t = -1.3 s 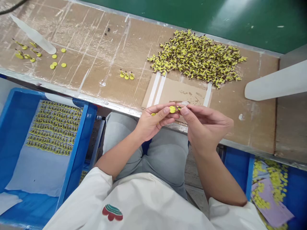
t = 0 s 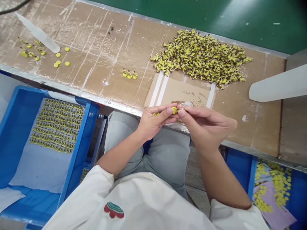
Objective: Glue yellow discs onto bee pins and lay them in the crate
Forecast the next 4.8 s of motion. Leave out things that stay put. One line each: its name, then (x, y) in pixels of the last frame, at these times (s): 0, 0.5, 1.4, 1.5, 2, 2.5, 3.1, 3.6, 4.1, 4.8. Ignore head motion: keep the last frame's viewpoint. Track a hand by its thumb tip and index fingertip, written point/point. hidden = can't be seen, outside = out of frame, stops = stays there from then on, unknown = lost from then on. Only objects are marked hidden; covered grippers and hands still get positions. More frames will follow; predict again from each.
yellow disc: (174, 111) (173, 110) (166, 107) (163, 106) (139, 88) (139, 84) (139, 81) stops
yellow and brown bee pin: (177, 111) (174, 109) (167, 105) (164, 104) (136, 86) (138, 79) stops
yellow disc: hidden hidden hidden hidden hidden hidden (134, 108) (152, 103) (151, 100) (156, 98)
handful of yellow discs: (156, 114) (152, 115) (146, 116) (143, 115) (126, 107) (122, 108) (132, 109) (147, 112) (144, 109) (143, 105)
left hand: (173, 109)/(176, 104) (173, 109)/(174, 105) (167, 109)/(165, 101) (164, 108)/(163, 100) (136, 93)/(136, 87) (115, 93)/(126, 87) (133, 100)/(133, 93) (150, 101)/(156, 97) (148, 98)/(151, 96) (156, 98)/(154, 94)
right hand: (180, 113)/(186, 108) (178, 112)/(183, 108) (168, 106)/(174, 104) (165, 104)/(171, 103) (137, 84)/(141, 80) (138, 81)/(141, 73) (136, 112)/(136, 106) (158, 107)/(152, 104) unknown

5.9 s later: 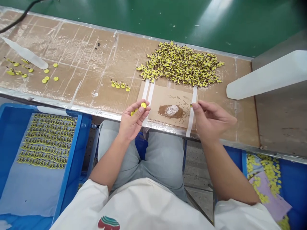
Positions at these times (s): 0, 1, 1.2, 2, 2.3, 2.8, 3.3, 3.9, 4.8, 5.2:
yellow disc: (143, 105) (142, 105) (141, 105) (142, 105) (146, 108) (155, 114) (154, 115) (154, 116) (152, 114) (152, 114)
yellow and brown bee pin: (191, 105) (179, 108) (180, 107) (177, 110) (189, 110) (161, 114) (158, 115) (157, 116) (153, 114) (153, 113)
handful of yellow discs: (133, 113) (131, 114) (131, 114) (131, 114) (134, 116) (141, 121) (140, 122) (140, 122) (137, 123) (137, 123)
left hand: (144, 107)/(143, 101) (141, 105)/(142, 102) (141, 105)/(143, 101) (142, 105)/(143, 101) (146, 108)/(146, 103) (152, 113)/(155, 109) (153, 115)/(155, 110) (153, 115)/(155, 111) (153, 116)/(154, 111) (153, 117)/(153, 109)
right hand: (195, 104)/(200, 100) (181, 109)/(183, 106) (180, 112)/(184, 106) (179, 111)/(182, 106) (192, 108)/(197, 105) (163, 115)/(169, 111) (162, 115)/(167, 111) (160, 117)/(164, 113) (157, 117)/(160, 113) (156, 114)/(160, 111)

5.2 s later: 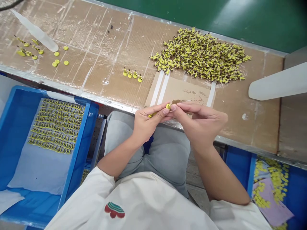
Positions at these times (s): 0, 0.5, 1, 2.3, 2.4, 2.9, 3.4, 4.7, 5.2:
yellow disc: (168, 107) (161, 104) (154, 100) (147, 96) (147, 95) (144, 80) (145, 83) (146, 81) (146, 81)
yellow and brown bee pin: (170, 106) (162, 102) (155, 99) (149, 95) (149, 93) (145, 78) stops
yellow disc: hidden hidden hidden hidden hidden hidden hidden (161, 108) (155, 100)
handful of yellow discs: (151, 116) (144, 113) (138, 112) (135, 107) (135, 107) (133, 104) (132, 104) (147, 113) (141, 107)
left hand: (169, 110)/(169, 102) (162, 106)/(161, 98) (155, 103)/(154, 96) (148, 97)/(146, 92) (147, 96)/(146, 91) (132, 92)/(139, 90) (128, 93)/(136, 90) (162, 110)/(164, 103) (154, 99)/(154, 94)
right hand: (173, 107)/(178, 104) (165, 103)/(170, 100) (157, 99)/(162, 96) (149, 93)/(153, 88) (149, 92)/(153, 87) (148, 78)/(151, 75) (145, 82)/(147, 76) (167, 112)/(174, 105) (211, 91)/(221, 81)

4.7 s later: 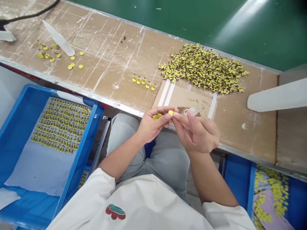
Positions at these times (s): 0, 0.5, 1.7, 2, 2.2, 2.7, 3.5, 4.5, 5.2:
yellow disc: (171, 113) (164, 105) (167, 103) (167, 103) stops
yellow and brown bee pin: hidden hidden (220, 93) (222, 95) (221, 95) (215, 105) (199, 110) (199, 111) (215, 115)
handful of yellow discs: (157, 117) (151, 111) (155, 109) (155, 109) (155, 109) stops
left hand: (172, 115)/(173, 108) (164, 105)/(163, 100) (169, 105)/(166, 99) (169, 105)/(166, 99) (170, 105)/(166, 99) (170, 105)/(167, 99) (169, 106)/(168, 100) (168, 106)/(167, 100) (170, 108)/(168, 101)
right hand: (175, 117)/(185, 110) (215, 100)/(224, 92) (219, 95)/(223, 94) (221, 97)/(223, 95) (221, 98)/(220, 94) (220, 104)/(224, 100) (200, 113)/(204, 109) (201, 113)/(203, 111) (219, 113)/(221, 111)

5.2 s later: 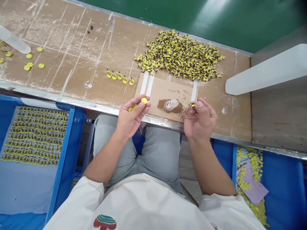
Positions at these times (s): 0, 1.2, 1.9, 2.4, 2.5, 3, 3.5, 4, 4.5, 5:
yellow disc: (144, 100) (145, 101) (158, 111) (159, 112) (159, 112) (159, 112) (158, 113) (157, 113) (154, 110) (148, 107)
yellow and brown bee pin: (193, 105) (180, 105) (170, 110) (163, 111) (163, 112) (161, 112) (159, 113) (157, 113) (154, 110) (146, 106)
handful of yellow discs: (131, 109) (131, 109) (141, 117) (141, 117) (141, 117) (141, 117) (141, 117) (137, 120) (136, 120) (130, 120)
left hand: (145, 104)/(144, 96) (145, 103)/(145, 97) (155, 110)/(159, 106) (158, 112)/(160, 107) (158, 112)/(160, 107) (157, 112)/(159, 107) (157, 113)/(158, 108) (157, 115)/(157, 109) (155, 114)/(153, 106) (146, 111)/(145, 103)
right hand: (195, 103)/(198, 100) (183, 103)/(186, 100) (175, 111)/(181, 106) (167, 112)/(173, 107) (167, 112)/(173, 107) (165, 112)/(170, 108) (163, 114)/(168, 109) (160, 115)/(166, 110) (158, 109)/(163, 105) (149, 105)/(153, 102)

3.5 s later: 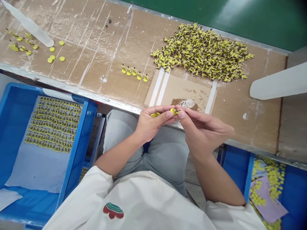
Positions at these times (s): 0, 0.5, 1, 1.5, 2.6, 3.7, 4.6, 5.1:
yellow disc: (173, 112) (172, 112) (169, 108) (162, 105) hidden (143, 87) stops
yellow and brown bee pin: (177, 112) (174, 112) (171, 108) (162, 104) (144, 86) stops
yellow disc: hidden hidden hidden hidden (129, 104) (139, 111) (163, 111) (158, 104)
handful of yellow discs: (155, 115) (151, 117) (150, 118) (143, 117) (127, 110) (135, 113) (147, 116) (144, 113)
left hand: (174, 111)/(174, 107) (174, 114)/(173, 107) (171, 113)/(170, 104) (162, 109)/(161, 101) (123, 98)/(133, 90) (136, 99)/(149, 93) (163, 109)/(167, 105) (158, 104)/(159, 99)
right hand: (180, 114)/(187, 109) (177, 114)/(184, 110) (174, 108)/(180, 104) (165, 103)/(169, 100) (145, 87)/(145, 83) (147, 113)/(142, 108) (167, 114)/(169, 108) (169, 110)/(170, 100)

